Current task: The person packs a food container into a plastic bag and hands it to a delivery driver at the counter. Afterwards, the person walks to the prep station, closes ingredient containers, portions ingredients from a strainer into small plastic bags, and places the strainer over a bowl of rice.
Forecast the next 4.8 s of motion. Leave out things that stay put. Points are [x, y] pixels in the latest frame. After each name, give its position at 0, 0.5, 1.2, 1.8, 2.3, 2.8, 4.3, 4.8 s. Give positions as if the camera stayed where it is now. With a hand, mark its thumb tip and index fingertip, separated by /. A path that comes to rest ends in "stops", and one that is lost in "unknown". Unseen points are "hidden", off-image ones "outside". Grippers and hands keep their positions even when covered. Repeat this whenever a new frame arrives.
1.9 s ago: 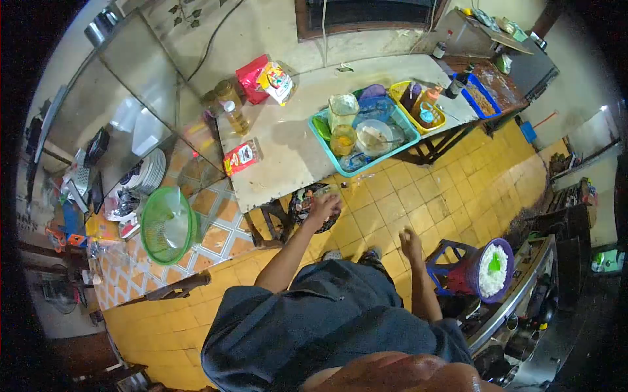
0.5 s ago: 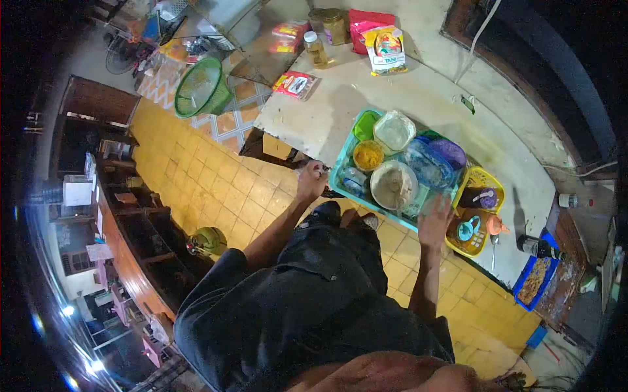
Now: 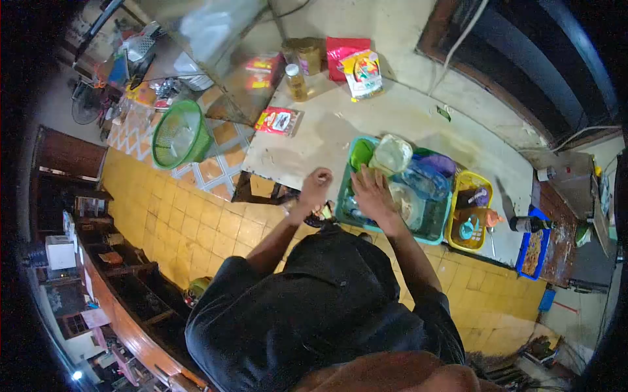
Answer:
green square lid: [361, 154] [361, 154] [361, 154] [361, 154] [361, 154] [361, 154] [363, 153] [369, 132]
left hand: [331, 175]/[330, 172] [347, 192]/[346, 178] [357, 196]/[353, 177] [361, 194]/[351, 178] [367, 196]/[359, 159] [368, 197]/[365, 173] [354, 158]/[351, 147] [355, 140]/[356, 135]
right hand: [358, 193]/[356, 169] [361, 191]/[358, 164] [365, 189]/[346, 166] [364, 184]/[349, 169] [367, 191]/[355, 164] [366, 187]/[354, 166] [363, 185]/[368, 165] [406, 169]/[414, 158]

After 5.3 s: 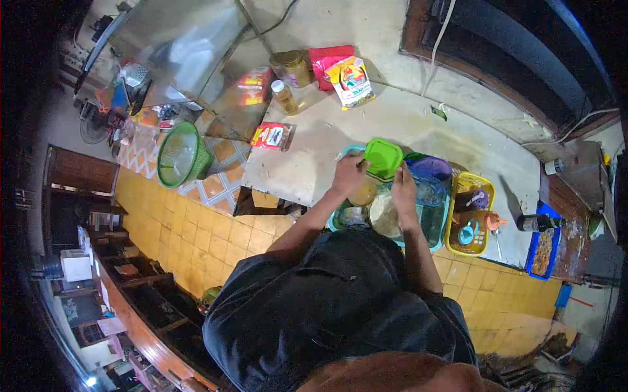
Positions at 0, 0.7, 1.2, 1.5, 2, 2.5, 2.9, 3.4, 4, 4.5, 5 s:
purple round lid: [433, 167] [433, 167] [433, 167] [433, 167] [431, 164] [430, 167] [443, 167] [448, 215] [410, 226] [388, 216] [390, 213]
metal spoon: hidden hidden [398, 225] [398, 225] [398, 225] [398, 225] [398, 225] [398, 221] [333, 205] [276, 190] [296, 179]
left hand: [368, 161]/[364, 150] [369, 166]/[364, 156] [369, 161]/[364, 154] [370, 143]/[367, 142] [351, 155]/[348, 153] [344, 187]/[339, 179] [344, 197]/[341, 191] [403, 236]/[403, 231] [361, 226]/[367, 222] [270, 208]/[271, 199] [296, 200]/[299, 192]
right hand: [399, 167]/[402, 158] [395, 168]/[393, 163] [393, 163]/[391, 159] [392, 155]/[393, 151] [445, 165]/[444, 154] [444, 164]/[442, 159] [457, 185]/[461, 178] [453, 237]/[458, 234] [407, 244]/[410, 240] [375, 235]/[377, 231] [375, 228]/[392, 217]

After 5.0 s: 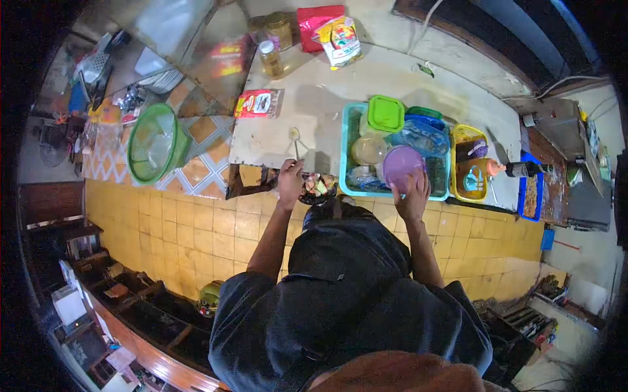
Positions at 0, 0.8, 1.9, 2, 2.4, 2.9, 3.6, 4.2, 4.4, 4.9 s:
blue oval lid: [425, 122] [425, 122] [425, 122] [425, 122] [422, 121] [425, 123] [428, 135] [418, 132] [423, 132] [423, 132]
left hand: [300, 167]/[303, 157] [394, 156]/[400, 142] [389, 172]/[399, 143] [390, 168]/[398, 143] [394, 196]/[398, 175] [381, 194]/[385, 176] [348, 197]/[349, 183] [412, 160]/[413, 146] [409, 144]/[407, 126] [404, 141]/[403, 124]
right hand: [393, 184]/[409, 170] [399, 184]/[422, 157] [394, 183]/[418, 156] [396, 182]/[418, 155] [442, 122]/[441, 119] [446, 127]/[442, 121] [442, 157]/[443, 146] [430, 150]/[423, 129] [433, 149]/[427, 126] [428, 146]/[429, 124]

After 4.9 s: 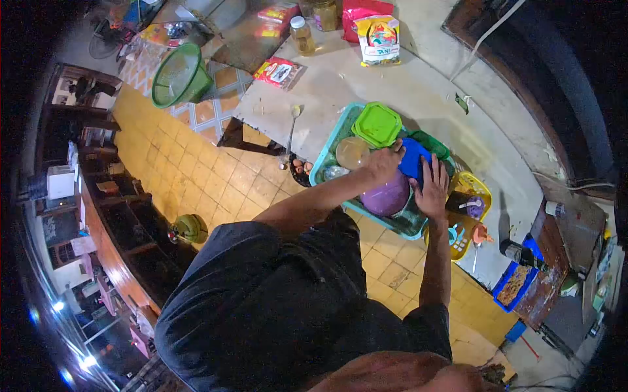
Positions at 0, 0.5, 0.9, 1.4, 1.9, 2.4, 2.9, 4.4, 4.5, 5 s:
green plastic strainer: [181, 75] [181, 75] [181, 75] [181, 75] [181, 75] [181, 75] [181, 75] [193, 86] [191, 86] [203, 84]
clear plastic bag: [179, 77] [179, 77] [179, 77] [179, 77] [179, 77] [174, 73] [161, 74] [203, 52] [200, 55] [215, 38]
left hand: [393, 161]/[400, 144] [396, 158]/[400, 141] [390, 167]/[399, 148] [201, 200]/[198, 193] [173, 213]/[172, 210] [143, 154]/[144, 151] [157, 80]/[160, 67] [194, 48]/[199, 44] [190, 50]/[195, 45] [199, 34]/[200, 33]
right hand: [414, 177]/[426, 155] [409, 174]/[425, 154] [409, 174]/[424, 154] [309, 158]/[315, 148] [150, 107]/[151, 96] [175, 63]/[177, 60] [152, 73]/[159, 69] [201, 61]/[203, 57] [199, 64]/[202, 61] [221, 41]/[228, 40]

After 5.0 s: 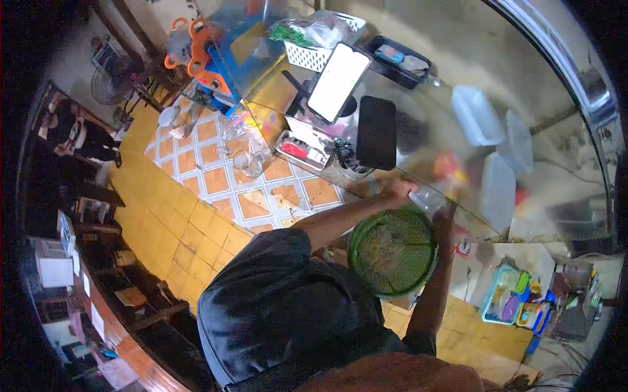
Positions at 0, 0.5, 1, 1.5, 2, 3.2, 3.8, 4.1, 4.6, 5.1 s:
green plastic strainer: [392, 250] [391, 258] [406, 270] [410, 299] [422, 302] [425, 291] [425, 302] [421, 306] [420, 307] [422, 300]
clear plastic bag: [425, 202] [422, 225] [418, 231] [401, 256] [405, 255] [407, 252] [408, 267] [402, 259] [406, 265] [395, 262]
left hand: [415, 194]/[412, 190] [405, 215]/[406, 210] [396, 227]/[398, 222] [383, 263]/[382, 259] [382, 268]/[386, 261] [386, 266]/[390, 258] [381, 276]/[386, 265] [377, 275]/[383, 267] [377, 276]/[385, 269] [380, 271]/[383, 262]
right hand: [439, 214]/[439, 211] [433, 247]/[439, 236] [440, 243]/[438, 238] [425, 261]/[424, 259] [431, 256]/[428, 253] [440, 257]/[436, 256] [435, 259]/[432, 255] [431, 265]/[427, 259] stops

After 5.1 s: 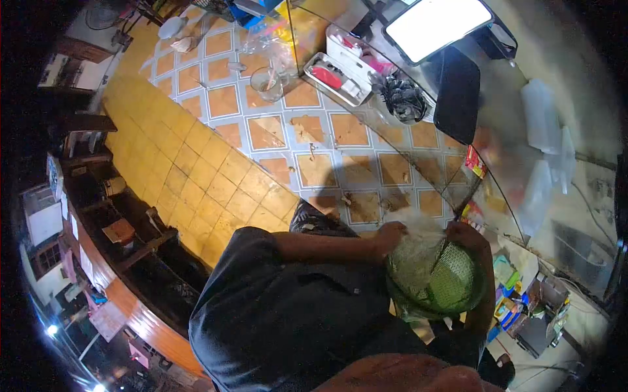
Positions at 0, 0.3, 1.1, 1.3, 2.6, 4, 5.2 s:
green plastic strainer: [434, 276] [436, 272] [433, 275] [428, 271] [433, 284] [433, 290] [435, 280]
clear plastic bag: [416, 228] [414, 220] [408, 225] [408, 227] [413, 238] stops
left hand: [401, 236]/[405, 227] [398, 233]/[403, 233] [395, 230]/[394, 232] [393, 230]/[391, 231] [401, 249]/[397, 247] stops
right hand: [452, 241]/[452, 238] [447, 227]/[446, 224] [441, 229]/[442, 228] [440, 231]/[440, 230] [446, 244]/[444, 240] [443, 249]/[443, 246] [448, 243]/[444, 238]

